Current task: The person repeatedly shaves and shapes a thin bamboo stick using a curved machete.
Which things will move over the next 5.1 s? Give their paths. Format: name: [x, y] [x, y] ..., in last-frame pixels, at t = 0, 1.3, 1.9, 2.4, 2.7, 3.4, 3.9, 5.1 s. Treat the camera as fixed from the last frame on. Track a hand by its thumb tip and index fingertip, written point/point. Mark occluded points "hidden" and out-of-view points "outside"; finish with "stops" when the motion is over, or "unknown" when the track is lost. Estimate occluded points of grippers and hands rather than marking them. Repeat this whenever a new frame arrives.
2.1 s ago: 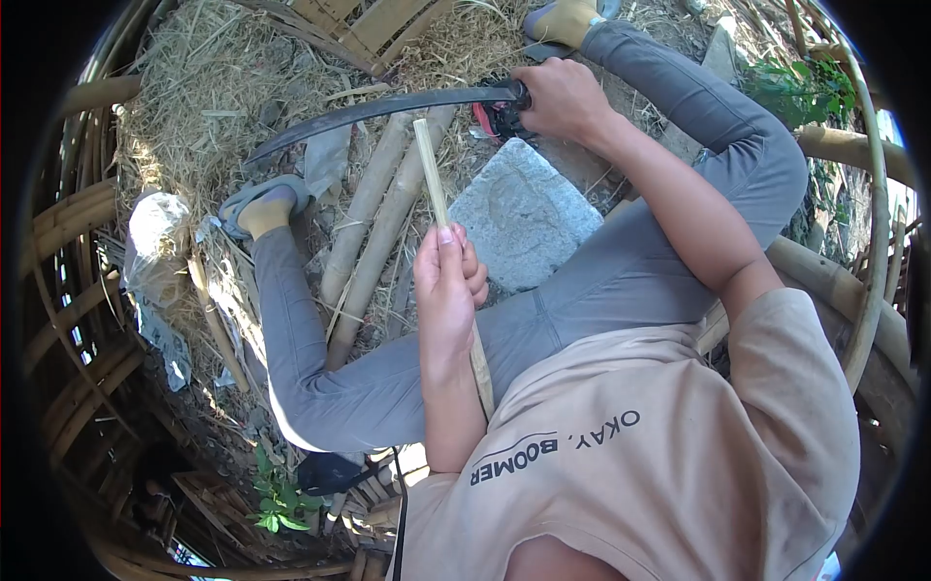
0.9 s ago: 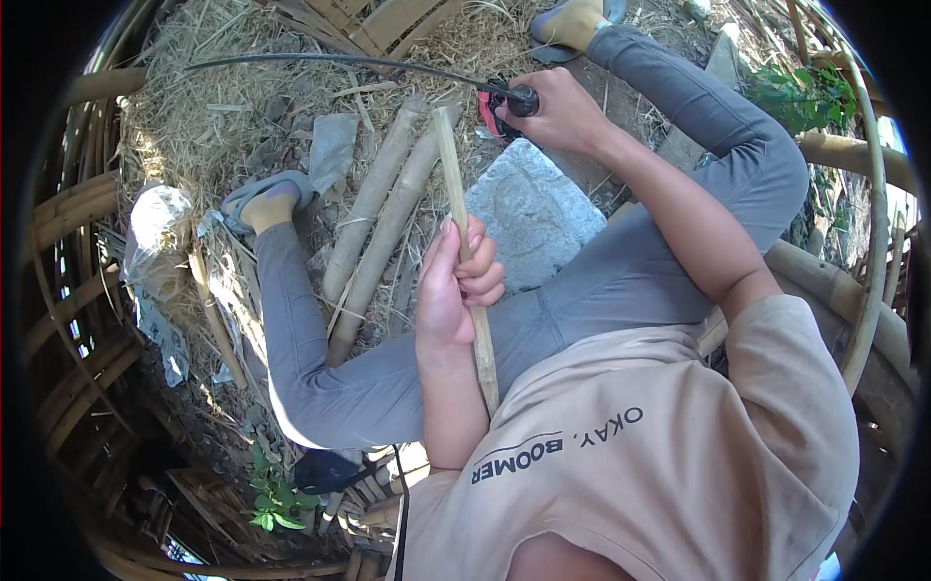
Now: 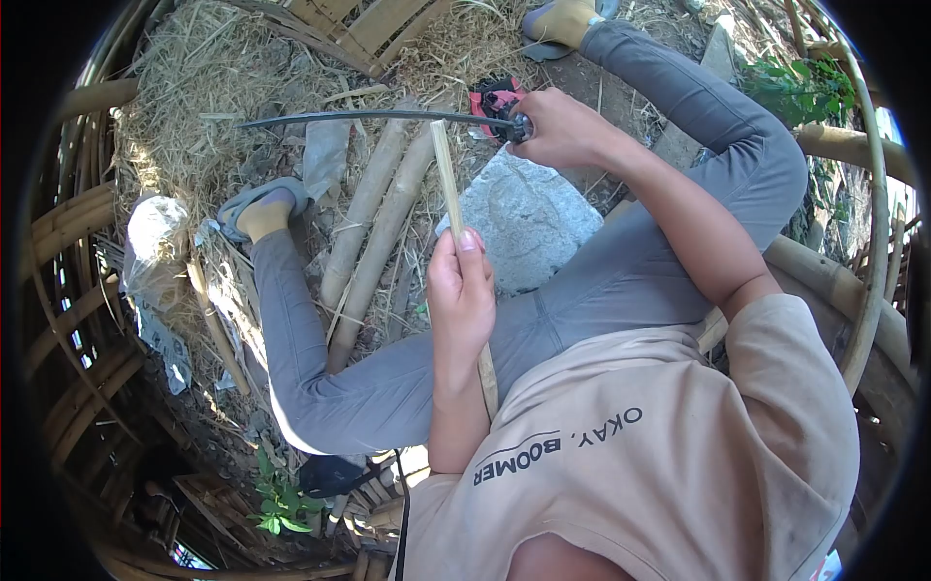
long dark machete: [404, 115] [366, 140] [391, 99] [394, 86] [428, 58] [390, 145] [401, 122] [410, 71]
thin bamboo stick: [465, 269] [458, 271] [467, 267] [397, 282] [293, 339] [352, 249] [329, 227] [339, 180]
left hand: [466, 231]/[484, 251] [432, 224]/[453, 252] [442, 231]/[461, 265] [366, 246]/[402, 257] [149, 310]/[162, 309] [223, 281]/[232, 274] [234, 258]/[250, 227] [346, 172]/[348, 156]
right hand: [516, 145]/[516, 130] [481, 152]/[494, 147] [500, 128]/[502, 110] [493, 130]/[506, 115] [485, 126]/[501, 117] [462, 202]/[477, 192] [484, 203]/[484, 198] [468, 147]/[479, 150]

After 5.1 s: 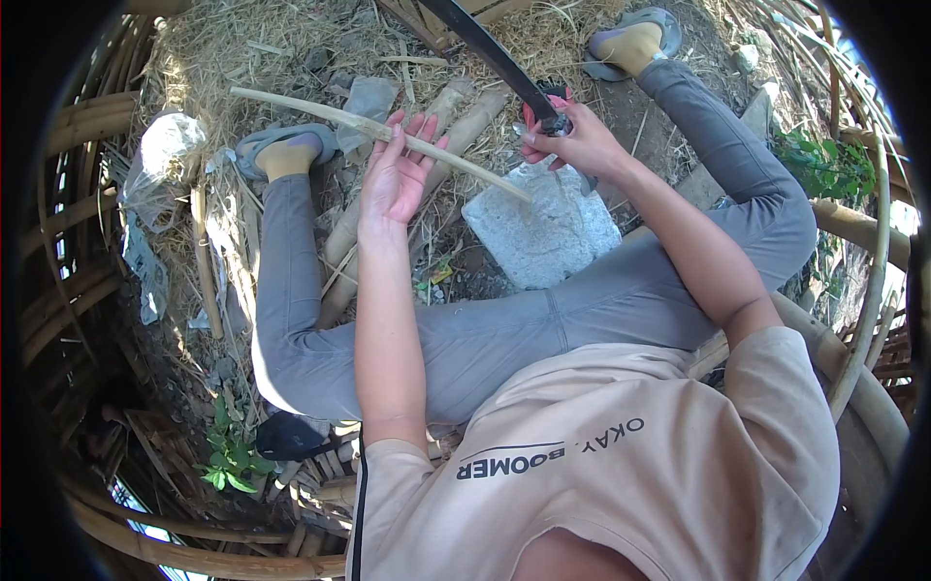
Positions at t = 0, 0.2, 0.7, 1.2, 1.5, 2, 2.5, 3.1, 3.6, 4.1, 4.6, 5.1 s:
long dark machete: [489, 51] [483, 54] [472, 58] [469, 53] [484, 40] [514, 23] [527, 22] [462, 44] [470, 44] [462, 38] [451, 35] [487, 40]
thin bamboo stick: [386, 134] [389, 133] [381, 129] [370, 115] [384, 111] [390, 105] [424, 104] [445, 100] [452, 107] [456, 95] [442, 101] [406, 117]
left hand: [396, 128]/[400, 114] [396, 129]/[400, 114] [380, 125]/[398, 124] [397, 121]/[396, 133] [407, 125]/[408, 136] [416, 121]/[412, 130] [432, 120]/[432, 131] [432, 118]/[456, 131] [432, 122]/[466, 128] [449, 126]/[468, 129] [431, 122]/[455, 132] [394, 123]/[416, 128]
right hand: [524, 136]/[530, 142] [524, 141]/[530, 147] [523, 145]/[528, 149] [524, 143]/[530, 148] [523, 132]/[537, 138] [534, 114]/[544, 119] [538, 109]/[546, 114] [526, 129]/[551, 129] [528, 126]/[549, 125] stops

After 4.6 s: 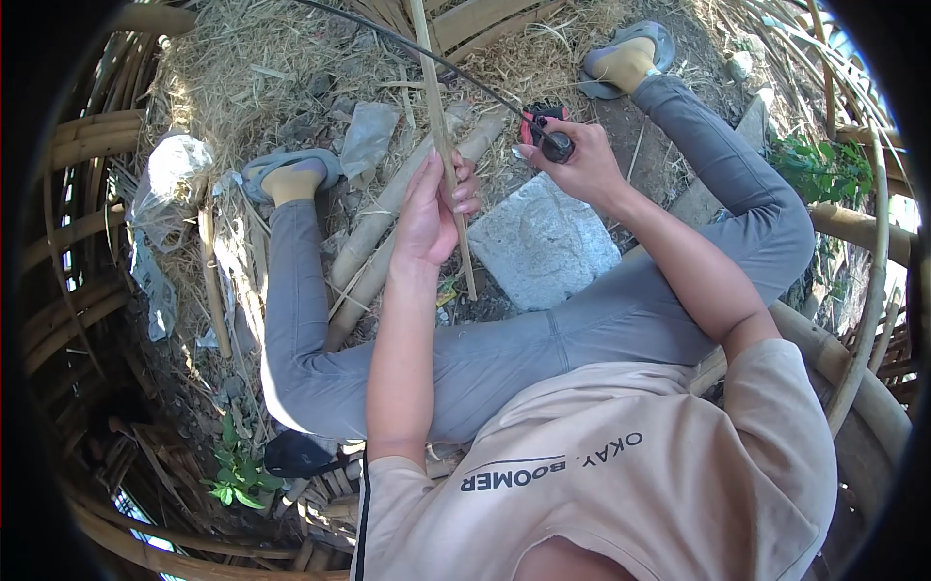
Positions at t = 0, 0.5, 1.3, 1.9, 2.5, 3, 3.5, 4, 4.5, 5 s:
long dark machete: [447, 64] [482, 68] [469, 79] [446, 65] [449, 62] [438, 72] [442, 85] [429, 104] [395, 136] [426, 175]
thin bamboo stick: [439, 131] [406, 148] [402, 195] [347, 134] [296, 178] [286, 159] [372, 165] [428, 138] [446, 128] [458, 189]
left hand: [429, 152]/[453, 162] [394, 153]/[416, 159] [384, 181]/[403, 184] [380, 148]/[376, 145] [334, 168]/[330, 159] [338, 168]/[336, 161] [405, 204]/[388, 158] [428, 170]/[442, 168] [440, 159]/[466, 147] [447, 173]/[471, 195]
right hand: [524, 151]/[546, 150] [524, 147]/[546, 152] [522, 154]/[545, 155] [524, 152]/[549, 151] [525, 149]/[548, 150] [524, 151]/[546, 148] [529, 148]/[555, 150] [525, 156]/[548, 158] [533, 173]/[559, 171] [533, 188]/[551, 176]

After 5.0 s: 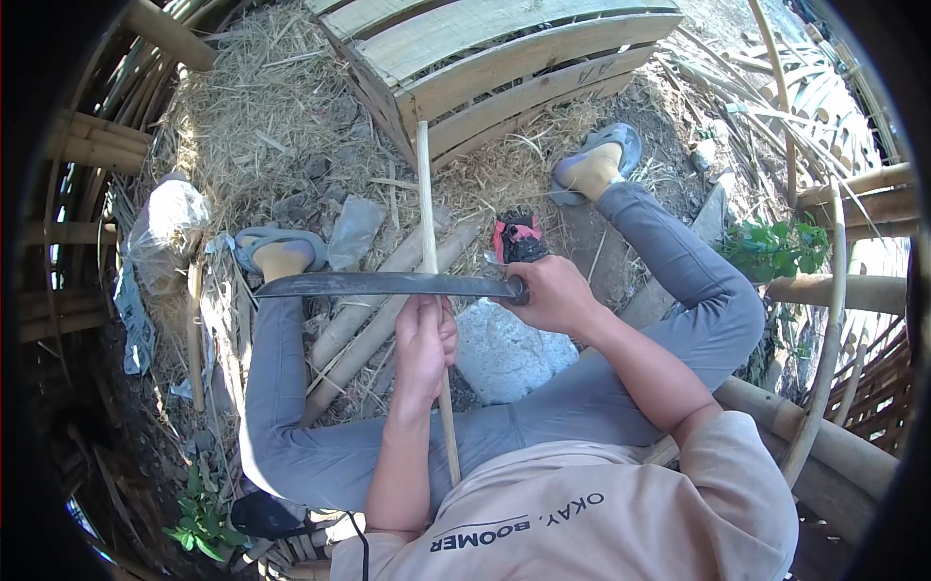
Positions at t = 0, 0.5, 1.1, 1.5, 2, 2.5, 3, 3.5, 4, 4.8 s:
long dark machete: [407, 283] [407, 275] [393, 259] [378, 260] [382, 267] [385, 259] [365, 324] [378, 344] [388, 341] [383, 337]
thin bamboo stick: [435, 302] [432, 305] [432, 303] [438, 311] [441, 310] [444, 313] [447, 307] [449, 308] [450, 304] [472, 301]
left hand: [427, 288]/[446, 307] [426, 285]/[442, 303] [424, 281]/[442, 293] [428, 285]/[445, 291] [430, 284]/[448, 294] [434, 294]/[452, 304] [442, 309]/[468, 324] [449, 312]/[468, 338] [449, 311]/[469, 331] [463, 324]/[492, 341]
right hand: [499, 301]/[515, 289] [493, 298]/[509, 288] [483, 284]/[499, 280] [469, 279]/[484, 272] [482, 260]/[481, 245] [479, 275]/[490, 267] [488, 305]/[495, 295] [492, 300]/[499, 288] [497, 283]/[503, 270] [521, 297]/[515, 274]

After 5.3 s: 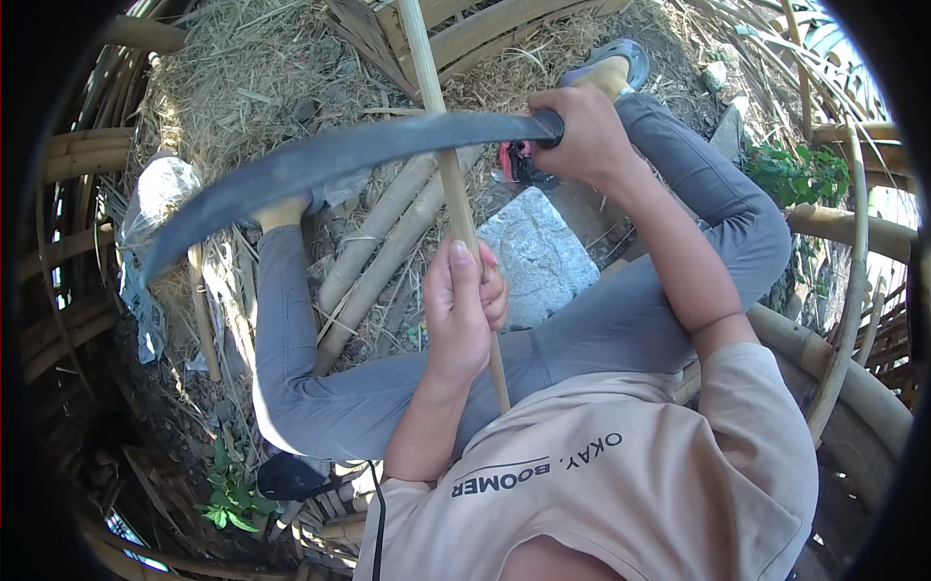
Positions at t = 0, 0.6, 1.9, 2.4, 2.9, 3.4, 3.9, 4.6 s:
long dark machete: [381, 141] [381, 242] [553, 26] [389, 197] [369, 240] [391, 308] [380, 88] [383, 266]
thin bamboo stick: [458, 203] [466, 203] [467, 211] [455, 216] [460, 210] [480, 211] [497, 209] [475, 206]
left hand: [454, 244]/[492, 259] [477, 233]/[493, 240] [479, 242]/[493, 242] [439, 224]/[478, 233] [453, 234]/[481, 248] [487, 238]/[507, 275] [484, 237]/[515, 275] [473, 226]/[499, 256]
right hand: [534, 144]/[537, 123] [529, 217]/[514, 193] [577, 89]/[592, 95] [529, 179]/[531, 167] [522, 205]/[521, 187] [533, 223]/[524, 196] [554, 129]/[559, 105] [532, 201]/[522, 175]

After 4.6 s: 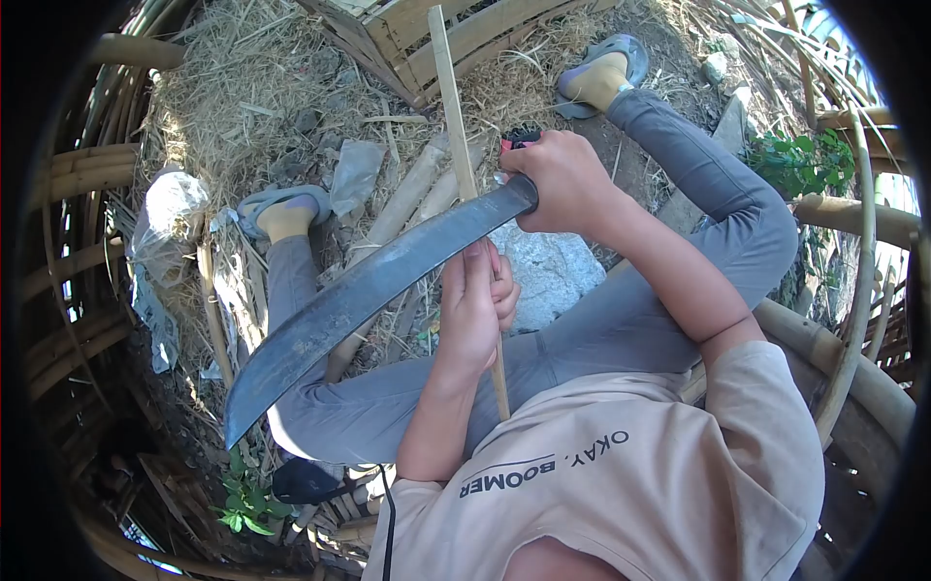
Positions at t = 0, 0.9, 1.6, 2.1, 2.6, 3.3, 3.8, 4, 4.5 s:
long dark machete: [386, 276] [377, 284] [442, 52] [393, 296] [389, 313] [382, 197] [394, 217] [407, 123] [388, 232]
thin bamboo stick: [471, 215] [465, 211] [469, 214] [467, 222] [467, 226] [490, 222] [483, 231] [473, 233] [466, 235]
left hand: [469, 234]/[496, 263] [460, 241]/[486, 269] [466, 244]/[490, 275] [475, 242]/[489, 265] [474, 245]/[487, 270] [490, 240]/[512, 269] [485, 242]/[505, 267] [477, 249]/[500, 275] [487, 247]/[493, 265]
right hand: [531, 206]/[519, 180] [524, 221]/[517, 205] [562, 116]/[565, 110] [519, 235]/[515, 217] [516, 235]/[509, 211] [532, 195]/[530, 180] [531, 186]/[525, 165] [541, 131]/[552, 123] [524, 197]/[524, 183]

